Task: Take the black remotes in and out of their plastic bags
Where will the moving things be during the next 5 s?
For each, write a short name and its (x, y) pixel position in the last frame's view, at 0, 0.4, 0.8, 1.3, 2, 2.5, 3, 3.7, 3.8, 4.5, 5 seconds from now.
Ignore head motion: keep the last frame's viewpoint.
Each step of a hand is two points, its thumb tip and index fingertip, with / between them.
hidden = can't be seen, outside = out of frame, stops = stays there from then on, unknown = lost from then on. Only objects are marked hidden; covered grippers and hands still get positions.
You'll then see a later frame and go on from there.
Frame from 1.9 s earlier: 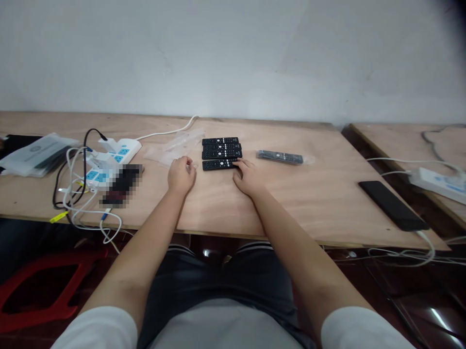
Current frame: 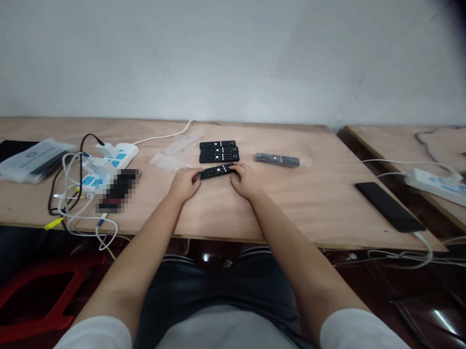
clear plastic bag: (173, 165) (173, 171) (173, 173) (174, 175) (177, 175) (178, 174) (178, 173) (195, 175) (198, 175) stops
left hand: (198, 178)/(205, 171) (204, 180)/(205, 172) (208, 180)/(206, 171) (208, 179)/(203, 171) (211, 182)/(206, 173) (210, 182)/(205, 171) (212, 182)/(207, 171) (226, 178)/(222, 170) (228, 177)/(224, 169) (231, 177)/(228, 166) (231, 177)/(230, 167)

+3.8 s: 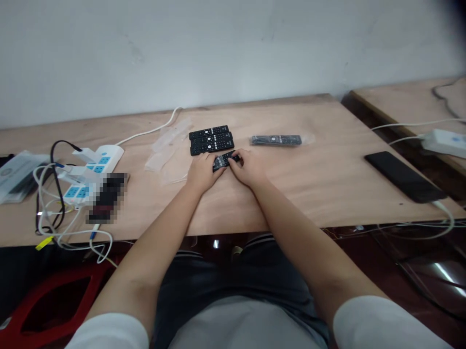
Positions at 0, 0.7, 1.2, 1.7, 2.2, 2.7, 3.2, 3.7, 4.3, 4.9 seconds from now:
clear plastic bag: (191, 170) (193, 169) (193, 168) (196, 168) (214, 163) (217, 160) (218, 161) stops
left hand: (224, 167)/(219, 159) (227, 167)/(222, 155) (227, 167)/(225, 156) (226, 167)/(221, 155) (221, 168)/(214, 158) (220, 166)/(207, 161) (219, 168)/(205, 162) (219, 169)/(205, 164) (220, 168)/(205, 167) (217, 164)/(206, 160)
right hand: (229, 159)/(230, 157) (226, 164)/(226, 162) (225, 163)/(226, 162) (228, 160)/(228, 164) (236, 151)/(237, 155) (243, 148)/(245, 151) (238, 150)/(246, 148) (242, 153)/(249, 151) (242, 155)/(241, 154) (225, 166)/(220, 160)

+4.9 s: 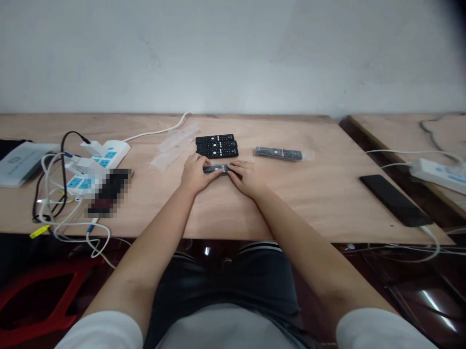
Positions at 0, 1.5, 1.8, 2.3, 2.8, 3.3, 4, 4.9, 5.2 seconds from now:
black remote: (221, 170) (270, 159) (272, 157) stops
clear plastic bag: (222, 170) (273, 158) (275, 157) (278, 159) stops
left hand: (221, 170)/(210, 165) (215, 166)/(211, 161) (215, 167)/(211, 161) (215, 167)/(211, 162) (215, 167)/(211, 162) (214, 168)/(212, 163) (203, 161)/(197, 155) (196, 151)/(189, 151) (194, 153)/(187, 154)
right hand: (229, 172)/(224, 167) (285, 161)/(281, 155) (286, 161)/(283, 155) (258, 164)/(256, 155) (227, 167)/(222, 154) (224, 167)/(221, 156) stops

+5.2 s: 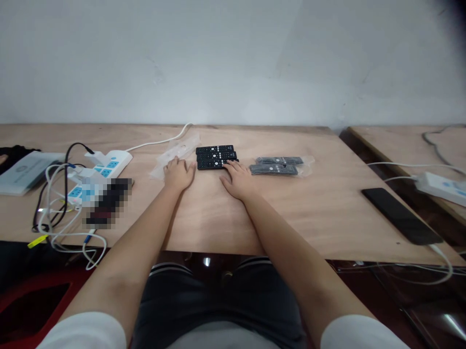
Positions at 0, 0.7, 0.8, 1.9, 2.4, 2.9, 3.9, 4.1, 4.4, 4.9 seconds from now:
clear plastic bag: (173, 163) (177, 167) (178, 168) (170, 178) (170, 177) (174, 179) (179, 178) (180, 176) (188, 174) (190, 175)
left hand: (193, 163)/(187, 164) (183, 177)/(181, 173) (185, 178)/(181, 166) (185, 185)/(183, 167) (197, 175)/(192, 169) (208, 178)/(203, 170) (207, 177)/(202, 169) (209, 179)/(205, 168) (211, 181)/(209, 165) (208, 179)/(203, 170)

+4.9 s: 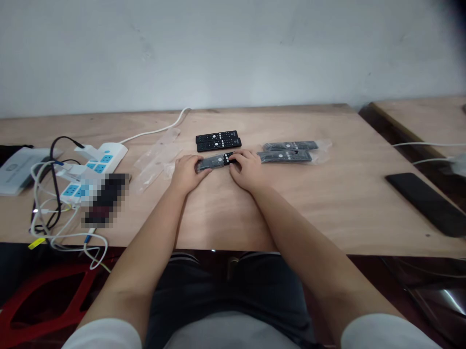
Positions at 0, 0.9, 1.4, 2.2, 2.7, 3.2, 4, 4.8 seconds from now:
black remote: (219, 161) (217, 163) (215, 165) (210, 166) (212, 164) (217, 164) stops
clear plastic bag: (191, 167) (198, 165) (201, 166) (200, 167) (203, 165) (211, 165) (217, 164) (220, 163)
right hand: (231, 164)/(228, 160) (231, 166)/(229, 156) (221, 175)/(216, 161) (221, 171)/(221, 158) (226, 169)/(224, 158) (235, 159)/(230, 157) (247, 160)/(250, 159) (249, 160)/(250, 158)

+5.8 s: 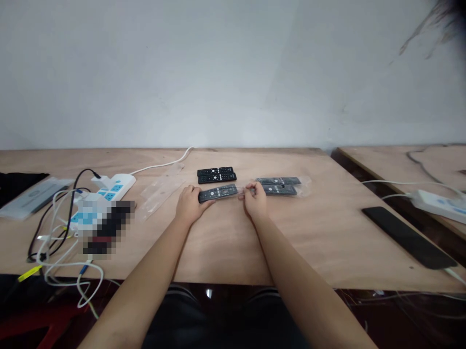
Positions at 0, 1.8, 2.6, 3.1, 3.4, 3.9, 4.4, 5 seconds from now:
black remote: (218, 193) (273, 182) (276, 184) stops
clear plastic bag: (221, 193) (278, 183) stops
left hand: (214, 200)/(203, 195) (214, 200)/(205, 192) (208, 196)/(202, 192) (203, 194)/(198, 188) (206, 196)/(200, 187) (197, 196)/(192, 190) (198, 197)/(191, 191) (195, 194)/(194, 188)
right hand: (244, 188)/(247, 188) (261, 185)/(271, 177) (243, 188)/(242, 191) (231, 197)/(231, 195) (226, 199)/(227, 185) (220, 194)/(221, 178) (222, 194)/(224, 180) (225, 193)/(225, 181)

